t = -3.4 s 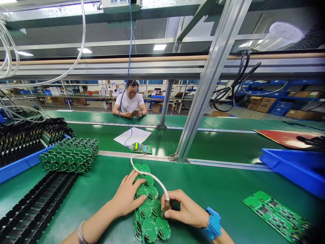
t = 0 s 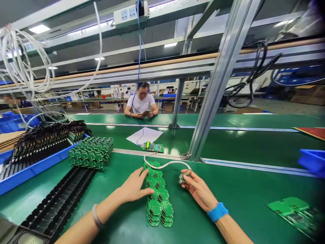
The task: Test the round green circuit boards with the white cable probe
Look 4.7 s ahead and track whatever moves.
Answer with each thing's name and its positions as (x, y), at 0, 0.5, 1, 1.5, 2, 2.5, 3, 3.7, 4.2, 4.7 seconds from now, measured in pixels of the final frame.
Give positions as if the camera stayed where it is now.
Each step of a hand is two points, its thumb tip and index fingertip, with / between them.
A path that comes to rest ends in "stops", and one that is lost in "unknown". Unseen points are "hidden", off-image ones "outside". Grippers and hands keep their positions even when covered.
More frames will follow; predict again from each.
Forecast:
test probe with white cable: (184, 177) (187, 171) (173, 173) stops
stack of round green circuit board panels: (157, 192) (168, 202) (174, 207) (173, 206) stops
left hand: (152, 191)/(147, 169) (170, 216)/(162, 183) (187, 241)/(171, 193) (181, 228)/(173, 193) (169, 219)/(170, 196) (168, 220)/(170, 196) (168, 223)/(170, 196) (167, 219)/(169, 195) stops
right hand: (183, 175)/(181, 171) (186, 168)/(185, 163) (171, 172)/(168, 166) (169, 173)/(165, 167) (170, 174)/(168, 168) (170, 174)/(168, 169) stops

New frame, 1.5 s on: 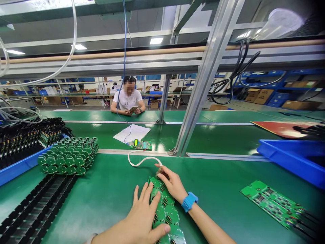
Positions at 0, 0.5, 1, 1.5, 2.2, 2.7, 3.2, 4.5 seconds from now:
test probe with white cable: (161, 171) (162, 172) (161, 172) (161, 172) (161, 172) (161, 172) (162, 172) (163, 181)
left hand: (172, 231)/(162, 193) (160, 223)/(159, 197) (158, 225)/(160, 197) (158, 227)/(159, 197) (158, 223)/(158, 196) stops
right hand: (159, 172)/(154, 166) (159, 173)/(156, 167) (159, 173)/(157, 168) (159, 173)/(157, 169) (159, 174)/(158, 169) (159, 174)/(157, 169) (159, 173)/(159, 170) (160, 184)/(161, 184)

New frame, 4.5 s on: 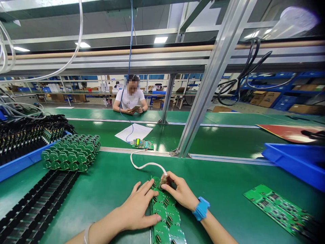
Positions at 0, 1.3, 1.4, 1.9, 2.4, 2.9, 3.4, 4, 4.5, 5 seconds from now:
test probe with white cable: (165, 181) (162, 177) (162, 177) (162, 177) (162, 176) (162, 177) (162, 177) (164, 186) stops
left hand: (159, 222)/(160, 196) (161, 220)/(156, 191) stops
right hand: (161, 183)/(162, 184) (160, 179)/(159, 177) (160, 179)/(159, 178) (160, 179)/(159, 177) (160, 179)/(159, 177) (159, 179)/(159, 177) (160, 179)/(160, 178) (160, 189)/(164, 190) stops

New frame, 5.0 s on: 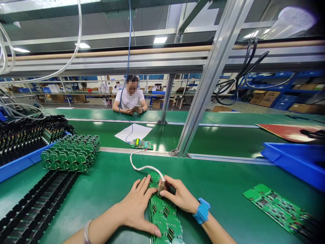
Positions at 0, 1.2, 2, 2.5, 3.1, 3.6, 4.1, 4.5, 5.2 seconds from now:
test probe with white cable: (162, 187) (159, 179) (159, 179) (159, 178) (162, 184) (162, 188) stops
stack of round green circuit board panels: (162, 205) (159, 199) stops
left hand: (162, 240)/(158, 191) (157, 219)/(154, 179) stops
right hand: (158, 190)/(162, 190) (156, 181)/(155, 179) (156, 180)/(154, 178) (156, 181)/(155, 179) (158, 187)/(159, 183) (157, 192)/(159, 189) (157, 194)/(160, 192) stops

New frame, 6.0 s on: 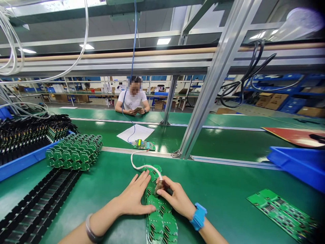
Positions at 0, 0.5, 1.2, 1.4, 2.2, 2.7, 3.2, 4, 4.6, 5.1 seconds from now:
test probe with white cable: (160, 186) (160, 186) (160, 186) (160, 187) (160, 186) (160, 187) (160, 186) (160, 186) (163, 199) (161, 201)
right hand: (156, 189)/(156, 186) (157, 189)/(156, 187) (157, 189)/(157, 188) (157, 189)/(157, 188) (157, 189)/(156, 188) (157, 189)/(157, 189) (157, 189)/(156, 189) (156, 189)/(157, 189) (159, 205)/(161, 201) (158, 207)/(161, 204)

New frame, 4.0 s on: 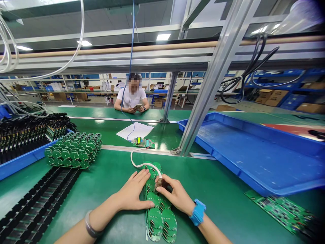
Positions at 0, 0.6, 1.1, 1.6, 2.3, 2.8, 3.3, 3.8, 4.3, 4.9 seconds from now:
test probe with white cable: (159, 183) (162, 195) stops
right hand: (156, 186)/(156, 186) (158, 201)/(160, 198) (157, 203)/(161, 201) stops

